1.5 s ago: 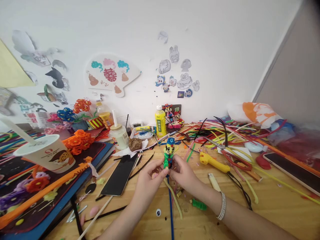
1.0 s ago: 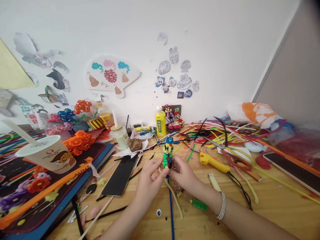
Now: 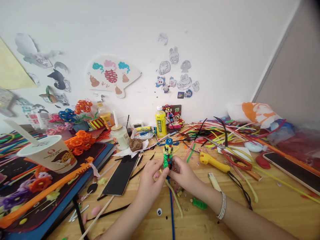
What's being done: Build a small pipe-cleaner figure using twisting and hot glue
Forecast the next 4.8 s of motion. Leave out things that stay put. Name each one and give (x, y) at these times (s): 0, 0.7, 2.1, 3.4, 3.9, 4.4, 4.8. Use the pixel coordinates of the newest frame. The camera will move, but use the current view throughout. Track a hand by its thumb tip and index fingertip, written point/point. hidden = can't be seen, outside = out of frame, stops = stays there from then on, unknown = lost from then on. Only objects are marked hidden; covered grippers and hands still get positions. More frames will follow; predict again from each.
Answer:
pipe-cleaner figure with blue hat: (169, 155) (169, 156) (169, 150) (129, 145) (153, 156) (171, 169) (177, 171)
green pipe-cleaner arm piece: (199, 204) (199, 204) (199, 204) (199, 204) (188, 185) (190, 189) (187, 176)
left hand: (168, 169)/(170, 163) (167, 169)/(170, 164) (167, 168)/(168, 157) (144, 150)/(139, 157) (167, 163)/(165, 172) (185, 180)/(181, 184) (186, 183)/(181, 178)
right hand: (164, 170)/(165, 165) (165, 170)/(165, 165) (166, 165)/(163, 158) (192, 173)/(188, 171) (184, 180)/(182, 179) (183, 179)/(180, 177) (183, 177)/(181, 177)

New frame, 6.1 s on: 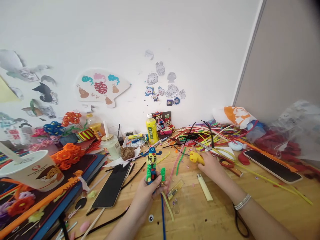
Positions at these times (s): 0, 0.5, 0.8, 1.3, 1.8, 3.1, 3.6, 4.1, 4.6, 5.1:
pipe-cleaner figure with blue hat: (151, 165) (143, 164) (144, 164) (145, 165) (145, 165) (146, 165) (152, 170) (162, 173) (160, 176) (164, 177)
green pipe-cleaner arm piece: (163, 175) (158, 171) (159, 171) (159, 171) (159, 171) (162, 174) (169, 180) (180, 173) (176, 175) (174, 178)
yellow hot glue gun: (198, 159) (190, 165) (188, 169) (189, 170) (189, 170) (194, 169) (198, 171) stops
left hand: (163, 176)/(159, 174) (159, 172)/(154, 173) (159, 173)/(154, 173) (159, 173)/(154, 173) (159, 173)/(154, 174) (161, 175)/(157, 174) (168, 181)/(163, 178) (172, 184)/(172, 194) (175, 190)/(175, 203) (176, 192)/(175, 199)
right hand: (201, 162)/(198, 155) (188, 170)/(186, 174) (185, 175)/(187, 182) (185, 175)/(179, 172) (184, 175)/(179, 173) (200, 172)/(193, 161) (171, 189)/(167, 181) (177, 177)/(174, 179) (178, 180)/(174, 172) (177, 183)/(173, 175)

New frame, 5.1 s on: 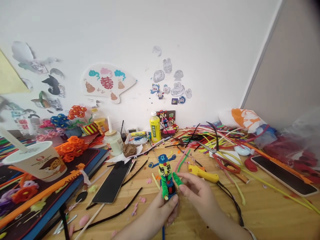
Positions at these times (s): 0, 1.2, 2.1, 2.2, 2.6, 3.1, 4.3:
pipe-cleaner figure with blue hat: (166, 177) (168, 178) (167, 179) (167, 179) (167, 179) (164, 178) (172, 174)
green pipe-cleaner arm piece: (177, 180) (176, 183) (175, 186) (175, 186) (175, 186) (173, 182) (179, 178)
left hand: (179, 195)/(177, 202) (182, 196)/(181, 202) (179, 195)/(182, 185) (178, 196)/(181, 185) (179, 197)/(183, 188) (178, 196)/(179, 181) (177, 196)/(175, 193)
right hand: (180, 185)/(175, 176) (178, 189)/(173, 181) (174, 195)/(171, 182) (174, 196)/(170, 182) (175, 196)/(170, 184) (174, 202)/(170, 176) (174, 191)/(169, 182)

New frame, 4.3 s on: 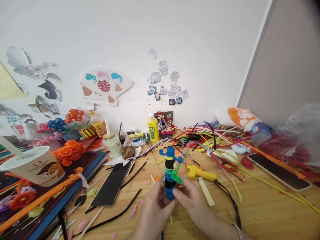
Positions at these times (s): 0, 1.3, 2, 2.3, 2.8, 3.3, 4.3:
pipe-cleaner figure with blue hat: (170, 175) (165, 183) (164, 187) stops
left hand: (175, 196)/(173, 193) (173, 190)/(168, 188) (171, 192)/(167, 181) (172, 193)/(168, 181) (170, 197)/(169, 184) (170, 194)/(168, 182) (171, 194)/(167, 183)
right hand: (171, 191)/(167, 182) (177, 190)/(175, 183) (175, 195)/(174, 175) (175, 199)/(176, 175) (175, 201)/(177, 175) (179, 199)/(177, 173) (182, 197)/(174, 177)

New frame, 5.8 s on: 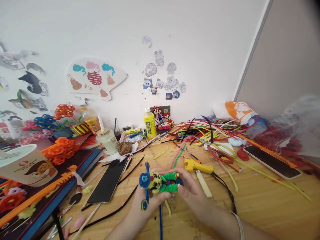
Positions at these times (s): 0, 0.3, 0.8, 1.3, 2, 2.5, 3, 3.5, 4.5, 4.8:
pipe-cleaner figure with blue hat: (160, 182) (159, 185) (158, 188) (158, 186) (171, 173) (170, 170) (168, 170) (167, 170) (168, 174) (167, 174)
green pipe-cleaner arm piece: (170, 176) (168, 177) (169, 181) (169, 180) (177, 180) (175, 178) (173, 176) (173, 175) (173, 179) (173, 180)
left hand: (168, 192)/(165, 175) (171, 196)/(168, 176) (172, 198)/(170, 181) (170, 197)/(169, 183) (166, 179)/(173, 175) (173, 184)/(176, 172) (169, 181)/(173, 171) (168, 181)/(169, 167) (171, 188)/(172, 173) (170, 187)/(170, 173)
right hand: (179, 187)/(170, 174) (179, 188)/(169, 174) (178, 190)/(169, 176) (180, 183)/(168, 176) (169, 190)/(169, 174) (169, 186)/(168, 177) (172, 184)/(166, 176) (174, 182)/(168, 170) (174, 187)/(165, 173) (173, 187)/(165, 173)

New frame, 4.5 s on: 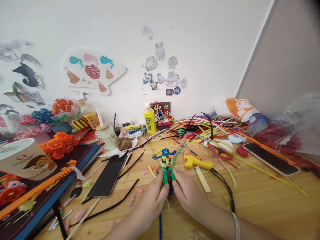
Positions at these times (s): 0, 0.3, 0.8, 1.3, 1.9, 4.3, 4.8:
pipe-cleaner figure with blue hat: (167, 170) (167, 170) (165, 167) (146, 155) (138, 152) hidden hidden
green pipe-cleaner arm piece: (173, 175) (172, 175) (171, 171) (154, 158) (145, 157) hidden hidden
bent black pipe cleaner: (210, 122) (210, 122) (210, 122) (210, 122) (210, 122) (210, 122) (218, 107)
left hand: (170, 183)/(171, 169) (169, 182)/(170, 168) (169, 180)/(171, 167) (159, 166)/(154, 158) (150, 162)/(145, 165) unknown
right hand: (173, 182)/(164, 169) (172, 182)/(164, 168) (171, 179)/(163, 167) (175, 170)/(171, 160) (174, 177)/(167, 170) (205, 133)/(205, 129) (212, 120)/(210, 123)

